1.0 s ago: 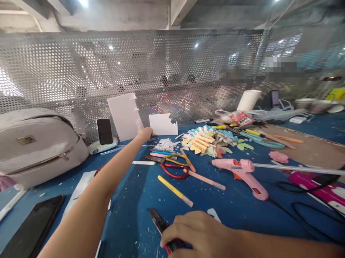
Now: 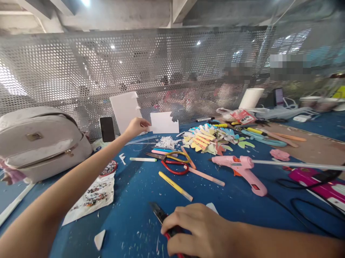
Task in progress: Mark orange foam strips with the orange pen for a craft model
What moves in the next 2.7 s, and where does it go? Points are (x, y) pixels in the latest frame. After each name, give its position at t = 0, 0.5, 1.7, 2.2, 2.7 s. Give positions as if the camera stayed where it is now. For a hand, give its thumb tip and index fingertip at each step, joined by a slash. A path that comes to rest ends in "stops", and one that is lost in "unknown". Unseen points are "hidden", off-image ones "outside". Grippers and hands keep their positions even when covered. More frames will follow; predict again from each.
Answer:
red utility knife: (169, 231) (191, 226) (177, 211) (186, 202) (199, 225)
small white foam piece: (149, 128) (127, 199) (131, 251) (143, 257) (141, 252)
left hand: (152, 130)/(150, 126) (121, 194)/(124, 190) (120, 248)/(127, 245) (138, 240)/(145, 245) outside
right hand: outside/(170, 252) (178, 233)/(168, 215) (161, 223)/(154, 207) (166, 209)/(167, 199) (171, 228)/(164, 222)

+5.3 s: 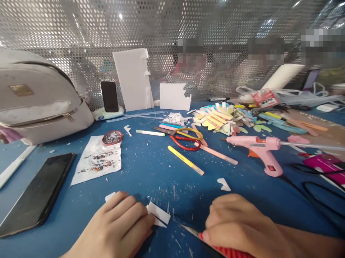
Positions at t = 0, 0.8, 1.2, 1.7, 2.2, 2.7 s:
red utility knife: hidden outside outside outside (247, 250) (247, 230)
thin white foam offcut: (160, 223) (147, 247) (135, 227) (133, 149) (128, 127) hidden
left hand: (147, 223)/(153, 220) (141, 237)/(151, 236) (129, 220)/(139, 221) (132, 150)/(132, 143) (130, 127)/(129, 120) (141, 138)/(139, 131)

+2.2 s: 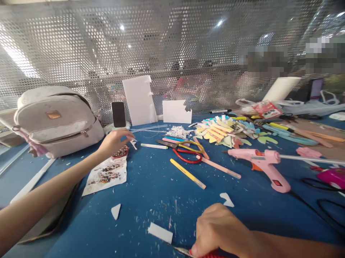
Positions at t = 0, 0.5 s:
red utility knife: outside (237, 241)
left hand: (135, 141)/(135, 135) (144, 151)/(143, 145)

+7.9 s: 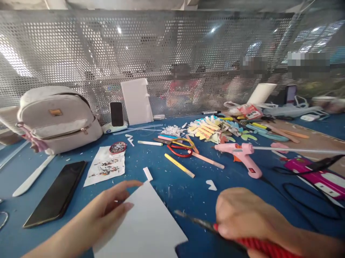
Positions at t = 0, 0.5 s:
red utility knife: (217, 213) (225, 202)
notched white foam sheet: (143, 226) (162, 231)
left hand: (134, 196)/(140, 183) (154, 204)/(154, 194)

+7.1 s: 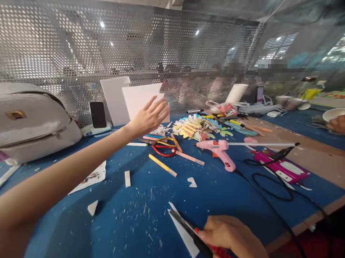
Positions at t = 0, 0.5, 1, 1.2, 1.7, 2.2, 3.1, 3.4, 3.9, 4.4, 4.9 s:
red utility knife: hidden hidden hidden (243, 235) (216, 249) (195, 256) outside outside (168, 239) (160, 228) (140, 120)
notched white foam sheet: (143, 102) (158, 110) (155, 116) stops
long white foam strip: (184, 235) (184, 235) (184, 235) (176, 218) (149, 234) (152, 223) (154, 223) (154, 224) (142, 232) (132, 222) outside
left hand: (164, 123)/(170, 112) (174, 116)/(175, 109) (180, 195)/(181, 191) outside/(211, 254) outside outside/(154, 242) outside/(158, 236) (141, 250)/(155, 233) (131, 228)/(145, 210) (123, 223)/(127, 210) outside/(141, 253)

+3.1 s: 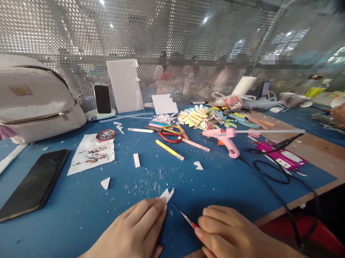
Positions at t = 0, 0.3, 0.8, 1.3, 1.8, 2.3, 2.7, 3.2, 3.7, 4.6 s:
red utility knife: (194, 226) (235, 236) (181, 209) (179, 197) (149, 104) (148, 112) (147, 118) (147, 123) (151, 123) (151, 123)
long white foam strip: (166, 196) (167, 197) (156, 203) (148, 194) (160, 230) (160, 229) (163, 245) (163, 238) stops
left hand: (161, 237)/(170, 207) (157, 217)/(168, 205) (144, 201)/(158, 185) (139, 195)/(143, 184) (152, 226)/(161, 217) (152, 224)/(162, 213) (155, 239)/(171, 228) (152, 229)/(170, 226) (152, 227)/(170, 223) (153, 229)/(169, 223)
right hand: (204, 228)/(196, 241) (221, 230)/(210, 223) (174, 193)/(169, 192) (172, 178)/(166, 177) (152, 111)/(153, 106) unknown

